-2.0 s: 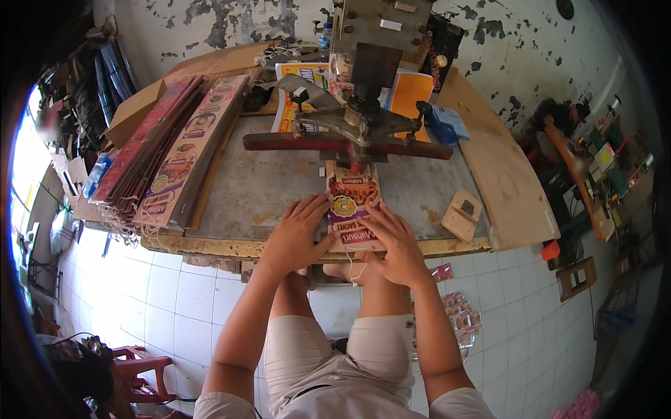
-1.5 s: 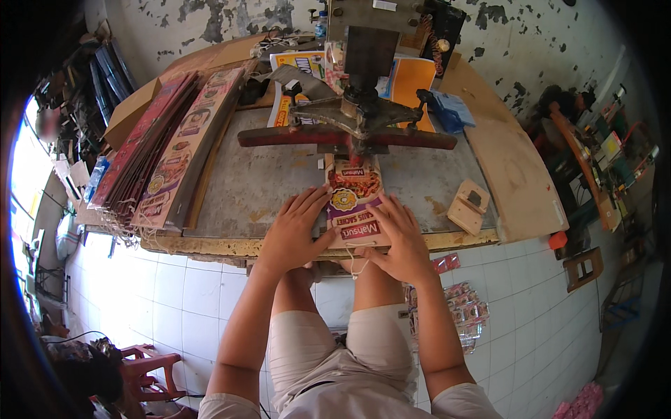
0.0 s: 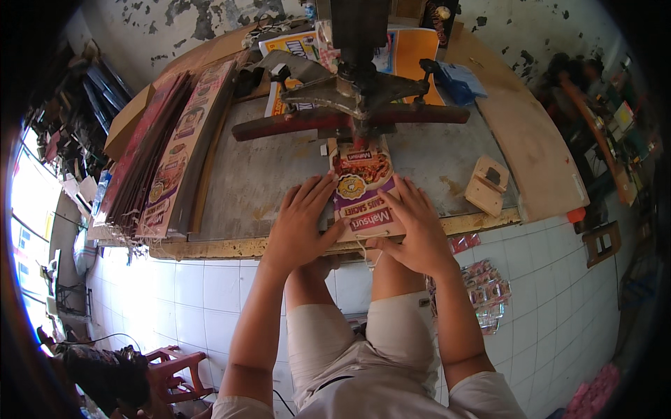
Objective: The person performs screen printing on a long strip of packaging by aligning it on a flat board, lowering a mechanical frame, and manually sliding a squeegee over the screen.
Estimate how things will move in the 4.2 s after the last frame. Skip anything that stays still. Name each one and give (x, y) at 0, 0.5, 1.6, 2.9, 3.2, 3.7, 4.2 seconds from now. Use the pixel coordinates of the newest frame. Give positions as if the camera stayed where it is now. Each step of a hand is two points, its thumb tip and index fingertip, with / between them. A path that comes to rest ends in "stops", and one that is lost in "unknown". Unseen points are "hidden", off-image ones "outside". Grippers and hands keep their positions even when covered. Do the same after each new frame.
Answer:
long printed Mahsuri packaging strip: (363, 183) (363, 182) (356, 160) stops
small wooden block jig: (486, 185) (486, 185) (374, 198) stops
left hand: (341, 222)/(332, 180) (341, 221)/(333, 179) (341, 220)/(325, 179) (371, 266)/(364, 252) (365, 221)/(354, 196) (336, 175)/(325, 146) (333, 193)/(326, 164)
right hand: (367, 245)/(384, 192) (370, 243)/(385, 192) (400, 227)/(405, 197) (410, 272)/(422, 206) (418, 197)/(418, 173) (400, 171)/(406, 147) (401, 183)/(405, 156)

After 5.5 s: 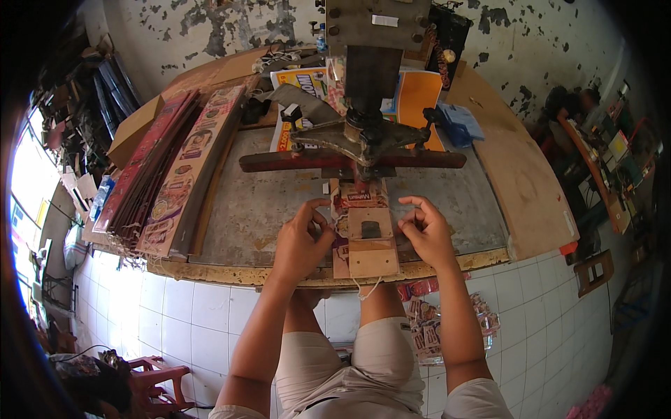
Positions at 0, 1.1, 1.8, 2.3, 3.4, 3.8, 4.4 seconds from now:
long printed Mahsuri packaging strip: (356, 202) (356, 206) (363, 203) (359, 231) stops
small wooden block jig: (371, 241) (388, 256) (376, 260) (362, 200) stops
left hand: (327, 229)/(326, 204) (328, 252)/(324, 208) (337, 251)/(333, 206) (337, 253)/(332, 207) (335, 257)/(331, 210) (333, 256)/(332, 212) (330, 255)/(331, 213)
right hand: (401, 222)/(400, 202) (390, 300)/(394, 275) (384, 299)/(387, 270) (367, 224)/(367, 203) (369, 225)/(370, 205) (390, 210)/(390, 195) (386, 214)/(384, 194)

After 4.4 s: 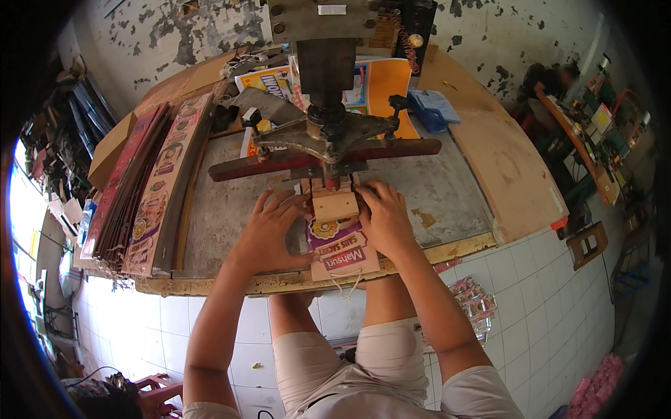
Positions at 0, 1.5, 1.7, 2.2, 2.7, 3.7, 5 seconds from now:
long printed Mahsuri packaging strip: (339, 230) (340, 226) (339, 235) (338, 214) stops
small wooden block jig: (334, 200) (334, 201) (336, 207) (478, 211) stops
left hand: (309, 256)/(306, 213) (316, 252)/(315, 216) (315, 260)/(319, 231) (280, 293)/(263, 273) (281, 291)/(261, 277) (280, 290)/(264, 278) (285, 289)/(270, 271)
right hand: (363, 209)/(359, 189) (358, 206)/(360, 193) (351, 227)/(357, 206) (474, 233)/(485, 223) (428, 265)/(430, 240) (430, 267)/(433, 241) (343, 277)/(348, 242)

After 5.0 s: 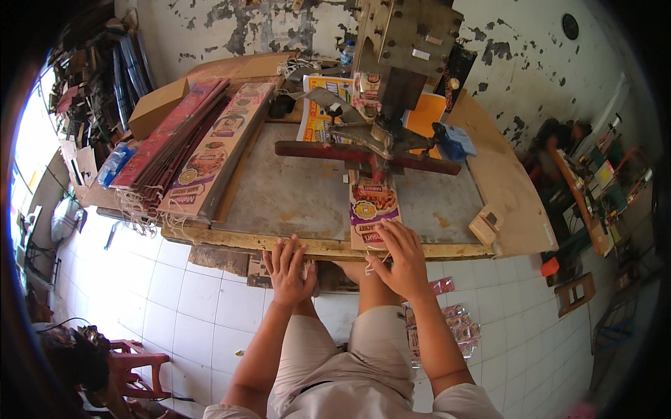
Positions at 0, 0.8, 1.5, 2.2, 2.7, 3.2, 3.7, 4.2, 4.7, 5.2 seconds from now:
long printed Mahsuri packaging strip: (373, 203) (381, 188) (462, 282) (538, 330) hidden hidden hidden hidden hidden hidden
long printed Mahsuri packaging strip: (217, 142) (217, 142) (217, 142) (217, 142) (221, 138) (231, 204) (368, 294) (404, 277) (374, 276) (373, 282)
left hand: (310, 265)/(302, 245) (310, 265)/(306, 241) (305, 265)/(300, 248) (241, 242)/(232, 227) (184, 211)/(184, 197) (280, 338)/(292, 326) (317, 327)/(320, 320) (349, 208)/(346, 198) (353, 230)/(354, 200) (355, 234)/(355, 202)
right hand: (371, 258)/(381, 227) (398, 259)/(395, 233) (555, 348)/(561, 331) (569, 339)/(575, 333) (415, 319)/(418, 312) (307, 270)/(276, 275) (442, 341)/(423, 308) (433, 323)/(436, 292) (401, 328)/(410, 293) (399, 220)/(402, 202)

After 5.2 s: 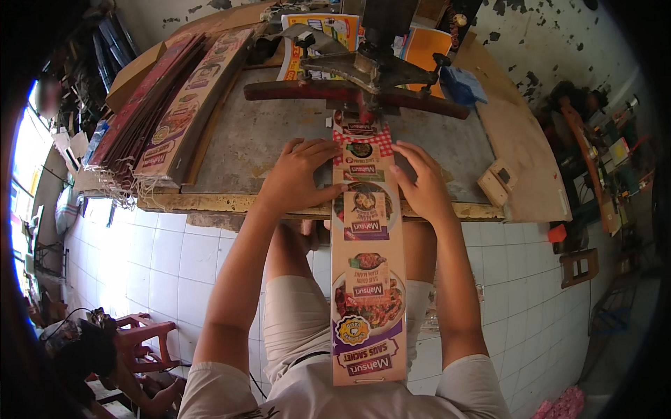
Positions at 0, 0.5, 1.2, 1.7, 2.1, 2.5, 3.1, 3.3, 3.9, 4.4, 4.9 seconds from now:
right hand: (392, 171)/(396, 149) (385, 176)/(391, 152) (385, 176)/(393, 154) (386, 177)/(392, 154) (386, 177)/(393, 154) (387, 177)/(393, 154) (385, 177)/(393, 154) (386, 177)/(393, 155) (386, 176)/(393, 155) (387, 175)/(392, 156) (489, 199)/(497, 184)

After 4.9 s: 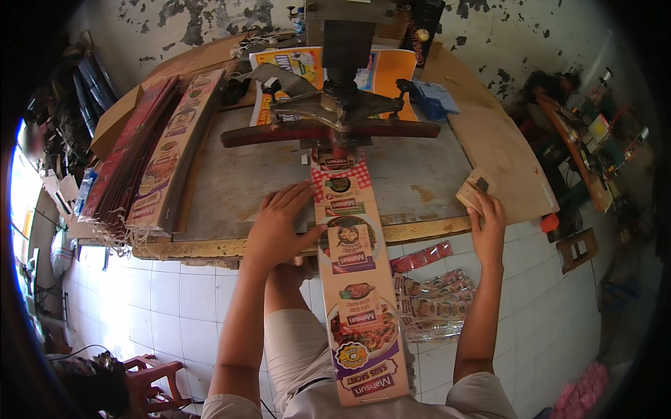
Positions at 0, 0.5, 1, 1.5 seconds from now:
small wooden block jig: (476, 192) (417, 202) stops
bluish translucent plastic sheets: (437, 97) (437, 97) (442, 98) (452, 91)
right hand: (472, 208)/(478, 193) (422, 236)/(422, 217) (466, 109)/(462, 115) (472, 101)/(473, 97)

